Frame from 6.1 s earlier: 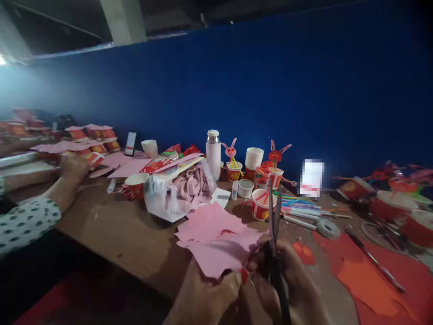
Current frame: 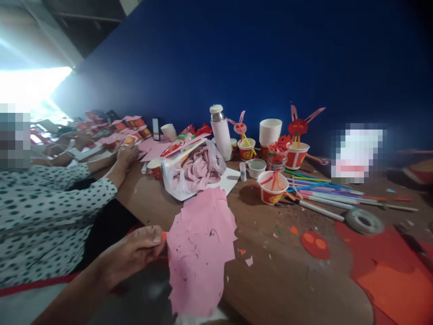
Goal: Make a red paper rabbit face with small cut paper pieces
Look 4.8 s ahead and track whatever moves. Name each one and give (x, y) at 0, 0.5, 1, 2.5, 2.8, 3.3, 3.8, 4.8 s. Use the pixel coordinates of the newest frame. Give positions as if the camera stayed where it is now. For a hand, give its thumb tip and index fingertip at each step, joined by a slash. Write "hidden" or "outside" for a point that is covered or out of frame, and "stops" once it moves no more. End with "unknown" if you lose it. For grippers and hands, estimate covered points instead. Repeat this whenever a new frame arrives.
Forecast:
pink paper sheet with cut edges: (198, 264) (198, 264) (226, 243) (241, 217) stops
small orange paper piece: hidden hidden (183, 254) (300, 216) (304, 221) (300, 234) (284, 224) (275, 209)

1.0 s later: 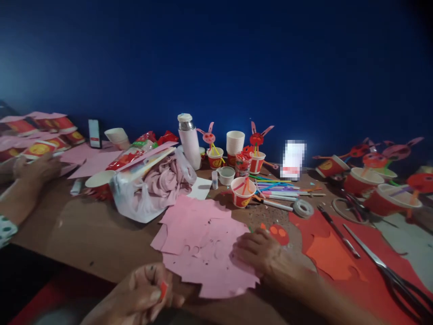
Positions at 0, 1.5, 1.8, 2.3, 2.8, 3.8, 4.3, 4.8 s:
pink paper sheet with cut edges: (213, 257) (219, 228) stops
small orange paper piece: (163, 290) (270, 214) (272, 219) (271, 230) (257, 224) (248, 214) stops
small pink paper piece: hidden hidden hidden hidden (288, 212) hidden hidden (287, 224)
left hand: (164, 288)/(160, 297) (271, 216)/(269, 225) (271, 224)/(270, 233) (268, 230)/(266, 238) (253, 223)/(253, 234) (274, 238)/(278, 242) (272, 230)/(272, 237) (268, 237)/(274, 240)
right hand: (251, 272)/(235, 263) (274, 214)/(271, 224) (276, 216)/(275, 227) (271, 228)/(274, 236) (290, 208)/(290, 218) (281, 231)/(285, 243) (284, 223)/(285, 236) (289, 221)/(291, 232)

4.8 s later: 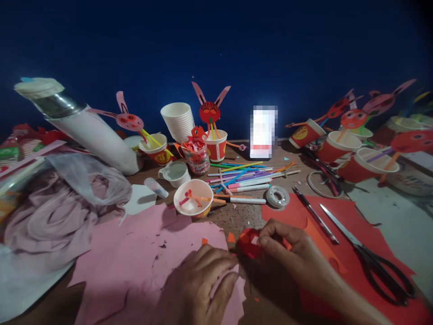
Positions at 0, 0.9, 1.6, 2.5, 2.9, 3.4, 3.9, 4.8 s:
small pink paper piece: (256, 240) (256, 240) hidden hidden hidden (249, 250) stops
left hand: (231, 272)/(240, 270) (260, 316)/(254, 269) (257, 311)/(252, 265) (252, 294)/(252, 265) (254, 295)/(252, 270) (254, 295)/(255, 268) (257, 296)/(255, 270) (260, 298)/(259, 271)
right hand: (259, 237)/(263, 251) (261, 236)/(262, 248) (256, 249)/(258, 258) (255, 246)/(258, 256) (254, 248)/(256, 256) (276, 228)/(274, 233) (273, 248)/(263, 244) (269, 252)/(260, 250)

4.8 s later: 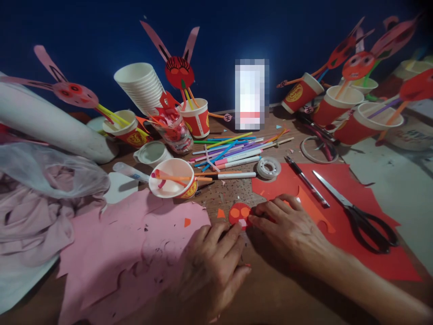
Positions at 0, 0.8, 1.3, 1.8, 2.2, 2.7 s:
left hand: (249, 265)/(249, 241) (249, 263)/(247, 239) (245, 261)/(247, 238) (243, 259)/(245, 238) stops
right hand: (259, 222)/(250, 221) (254, 232)/(245, 229) stops

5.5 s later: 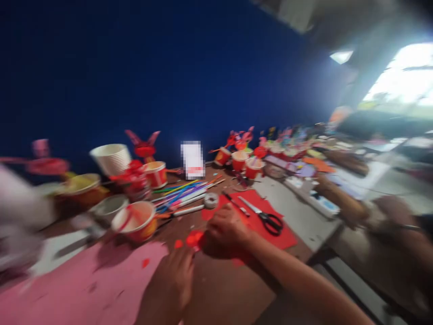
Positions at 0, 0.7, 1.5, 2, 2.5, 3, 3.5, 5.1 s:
left hand: (182, 263)/(192, 256) (176, 255)/(182, 258) (158, 279)/(159, 295) (155, 281)/(157, 296) (160, 282)/(164, 296) (150, 287)/(152, 288) (153, 280)/(153, 283) (147, 270)/(142, 285)
right hand: (202, 230)/(210, 232) (193, 254)/(191, 257) (189, 267)/(196, 271) (198, 263)/(196, 268) (187, 278)/(185, 286) (165, 273)/(152, 277) (159, 269)/(143, 258) (166, 255)/(170, 272)

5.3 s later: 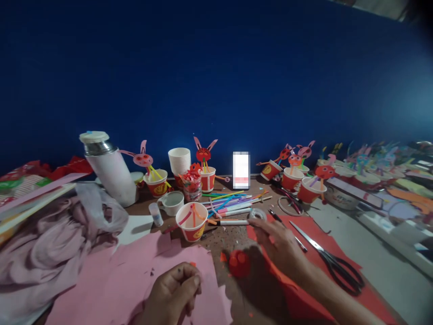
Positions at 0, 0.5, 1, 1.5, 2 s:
black pen: (288, 230) (277, 218) (281, 224) (238, 264) (270, 231)
left hand: (203, 273)/(195, 287) (195, 269)/(192, 276) (191, 269)/(190, 277) (195, 269)/(191, 279) (199, 267)/(193, 282)
right hand: (257, 229)/(247, 222) (279, 220)/(284, 231) (277, 217)/(274, 216) (238, 254)/(230, 245) (275, 231)/(263, 223)

